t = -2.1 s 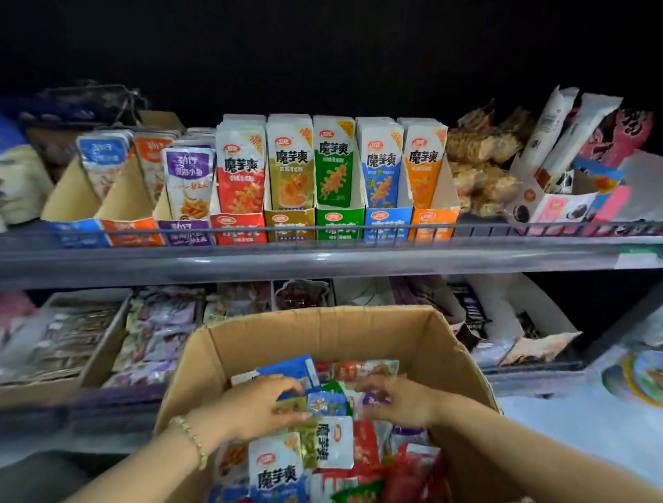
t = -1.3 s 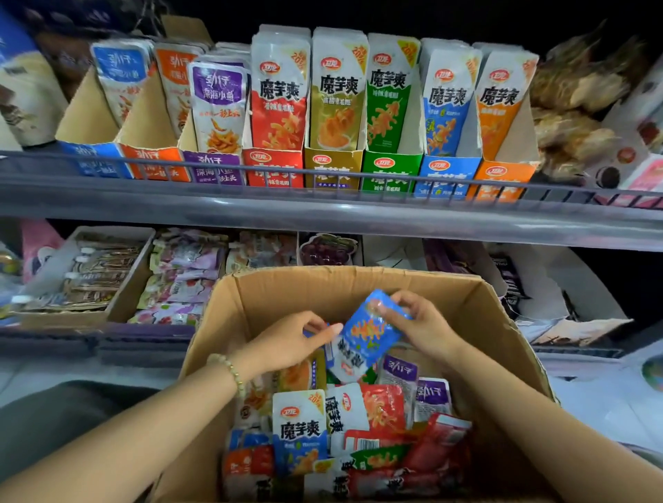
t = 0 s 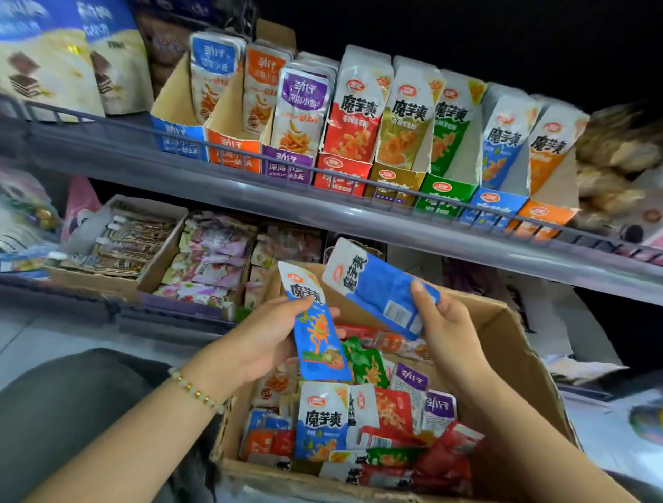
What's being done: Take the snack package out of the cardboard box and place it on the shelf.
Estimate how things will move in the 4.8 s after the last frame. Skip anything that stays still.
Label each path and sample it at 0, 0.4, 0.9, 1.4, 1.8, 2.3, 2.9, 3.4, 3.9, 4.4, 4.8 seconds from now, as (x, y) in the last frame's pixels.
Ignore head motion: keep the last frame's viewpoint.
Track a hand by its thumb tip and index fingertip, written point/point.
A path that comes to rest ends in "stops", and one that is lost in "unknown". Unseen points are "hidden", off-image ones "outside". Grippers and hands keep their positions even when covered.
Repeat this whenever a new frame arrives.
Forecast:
blue konjac snack packet: (314, 324) (286, 327) (286, 321) hidden hidden hidden hidden hidden hidden hidden hidden
blue konjac snack packet: (378, 290) (300, 302) (304, 310) (325, 286) hidden hidden hidden hidden hidden hidden hidden
blue konjac snack packet: (322, 420) (322, 420) (381, 319) (351, 293) (372, 285) (482, 221) (577, 115) (500, 157) (497, 155) (511, 147) (511, 147)
left hand: (317, 295)/(333, 301) (302, 279)/(316, 278) (313, 265)/(333, 286) (357, 299)/(355, 283) (381, 308)/(376, 267) (469, 240)/(471, 196) (507, 181)/(506, 154) (492, 191)/(480, 192) (494, 189)/(482, 190) (476, 262)/(465, 230) (397, 392)/(390, 381)
right hand: (408, 277)/(404, 323) (350, 334)/(351, 344) (388, 283)/(383, 284) (360, 271)/(343, 267) (377, 271)/(382, 251) (499, 229)/(507, 183) (589, 124)/(623, 87) (509, 154)/(520, 103) (489, 168)/(509, 91) (499, 246)/(496, 213) (436, 447)/(422, 420)

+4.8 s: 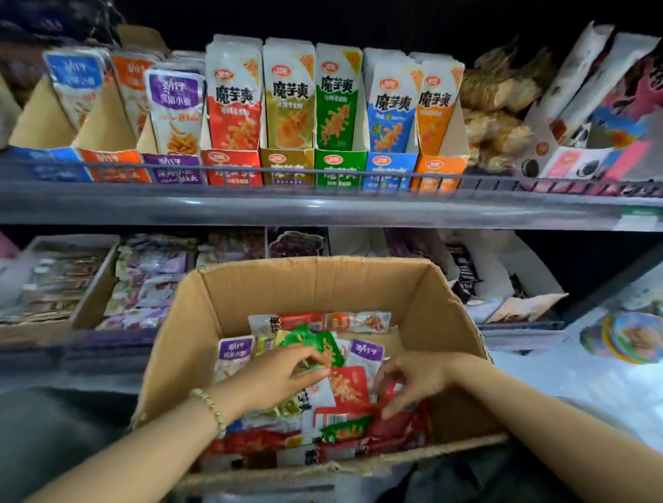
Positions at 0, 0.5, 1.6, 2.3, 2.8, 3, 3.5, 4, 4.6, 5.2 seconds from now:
red konjac snack packet: (392, 410) (303, 312) (216, 342) (171, 356) (155, 347) (158, 350) hidden hidden hidden hidden
red konjac snack packet: (342, 387) (342, 387) (245, 299) (211, 298) (203, 298) (211, 296) (218, 300) hidden hidden hidden
red konjac snack packet: hidden hidden hidden (290, 367) (293, 310) (265, 268) (234, 289) (249, 255) (245, 199) (236, 87)
left hand: (332, 371)/(332, 362) (291, 311)/(286, 300) (240, 278)/(253, 274) (184, 260)/(222, 267) (181, 252)/(210, 262) (197, 250)/(216, 258) (211, 254)/(224, 248) (246, 278)/(234, 235) (226, 215)/(231, 183) (222, 165)/(216, 129)
right hand: (381, 413)/(371, 391) (354, 327)/(348, 331) (311, 308)/(306, 303) (284, 367)/(289, 348) (304, 308)/(301, 301) (281, 285)/(278, 275) (231, 283)/(230, 266) (241, 245)/(268, 167) (249, 192)/(241, 155) (237, 79)/(240, 27)

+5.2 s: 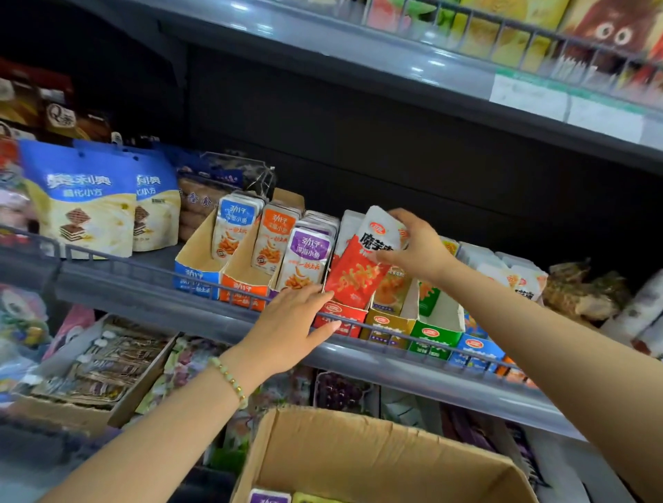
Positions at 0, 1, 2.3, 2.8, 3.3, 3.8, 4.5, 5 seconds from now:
red konjac snack packet: (365, 257) (350, 265) stops
red konjac snack packet: hidden hidden outside outside outside outside outside (333, 489)
left hand: (340, 318)/(337, 283) (376, 438)/(372, 422) outside outside/(355, 498) (355, 469)/(334, 498) outside outside (352, 471)/(362, 484)
right hand: (369, 253)/(380, 218) (414, 454)/(403, 439) outside outside outside outside (415, 496)/(393, 492) outside

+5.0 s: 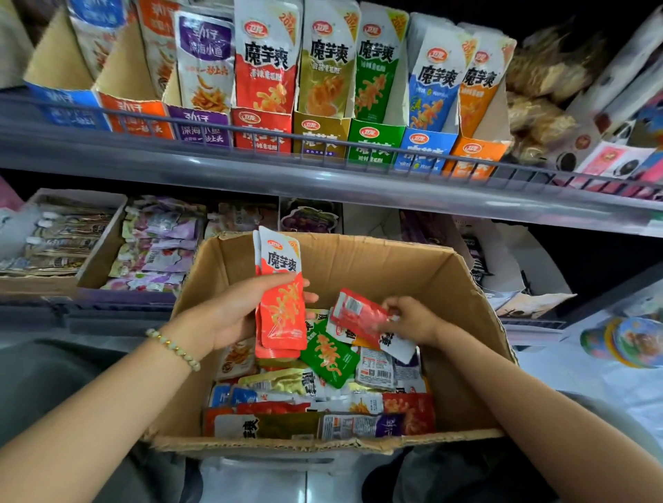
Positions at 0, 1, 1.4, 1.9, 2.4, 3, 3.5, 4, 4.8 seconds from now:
red konjac snack packet: (282, 290) (241, 247) hidden hidden hidden hidden hidden hidden hidden
red konjac snack packet: (262, 316) (226, 282) hidden hidden hidden hidden hidden hidden hidden
red konjac snack packet: (371, 325) (309, 248) (256, 265) (266, 187) (270, 65) (255, 50) (263, 61) stops
green konjac snack packet: (326, 353) (326, 353) (326, 353) (326, 353) (326, 353) (326, 353) (326, 353) (326, 353) (365, 301)
left hand: (297, 274)/(311, 284) (241, 198)/(270, 210) (283, 255)/(291, 243) (270, 224)/(262, 190) (259, 117)/(242, 73) (255, 136)/(242, 87) (253, 150)/(238, 95) (228, 297)/(207, 239) (311, 318)/(304, 320)
right hand: (372, 330)/(378, 324) (334, 210)/(328, 206) (259, 231)/(256, 229) (267, 175)/(269, 159) (281, 68)/outside (261, 64)/outside (264, 70)/outside (276, 305)/(273, 287) (356, 303)/(356, 296)

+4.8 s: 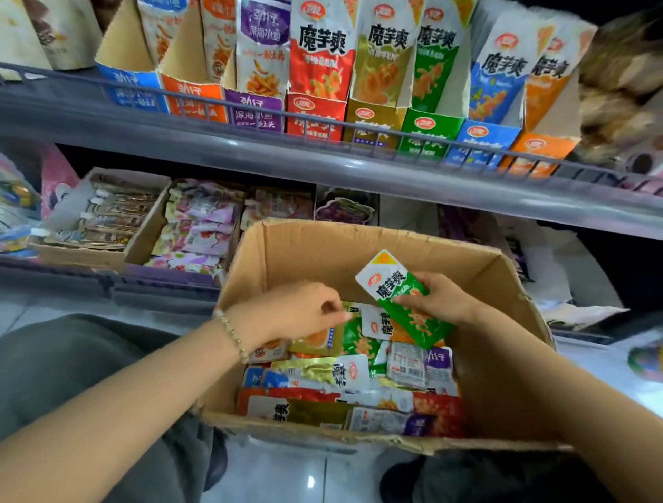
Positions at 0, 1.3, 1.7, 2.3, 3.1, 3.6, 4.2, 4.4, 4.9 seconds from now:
green konjac snack packet: (405, 299) (322, 258) (314, 244) (355, 263) (361, 244) hidden hidden hidden hidden
pair of green konjac snack packets: (363, 340) (364, 343) (412, 266) (386, 309) (377, 269) (387, 271) (434, 203) (487, 111) (492, 13)
left hand: (352, 312)/(343, 313) (321, 249)/(327, 242) (312, 233)/(324, 228) (372, 278)/(362, 285) (379, 281)/(380, 262) (387, 285)/(380, 260) (419, 229)/(414, 182) (465, 140)/(458, 88) (443, 98)/(438, 78)
right hand: (395, 301)/(395, 293) (346, 342)/(350, 344) (448, 235)/(448, 243) (380, 312)/(377, 279) (385, 260)/(375, 244) (395, 263)/(411, 216) (449, 210)/(459, 169) (493, 110)/(506, 62) (508, 6)/outside

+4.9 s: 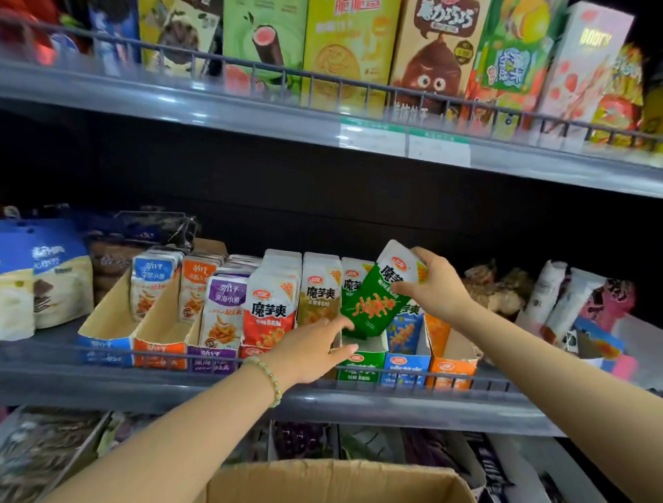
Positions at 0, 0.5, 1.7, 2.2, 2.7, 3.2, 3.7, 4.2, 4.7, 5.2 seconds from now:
pair of green konjac snack packets: (380, 290) (364, 299) (358, 302) stops
left hand: (360, 345)/(356, 323) (360, 344)/(339, 352) (359, 380)/(354, 336) outside outside outside outside outside outside/(314, 497) outside/(323, 498)
right hand: (390, 284)/(398, 257) (368, 289)/(359, 272) (372, 318)/(364, 286) outside outside outside outside outside outside/(343, 501) outside/(338, 477)

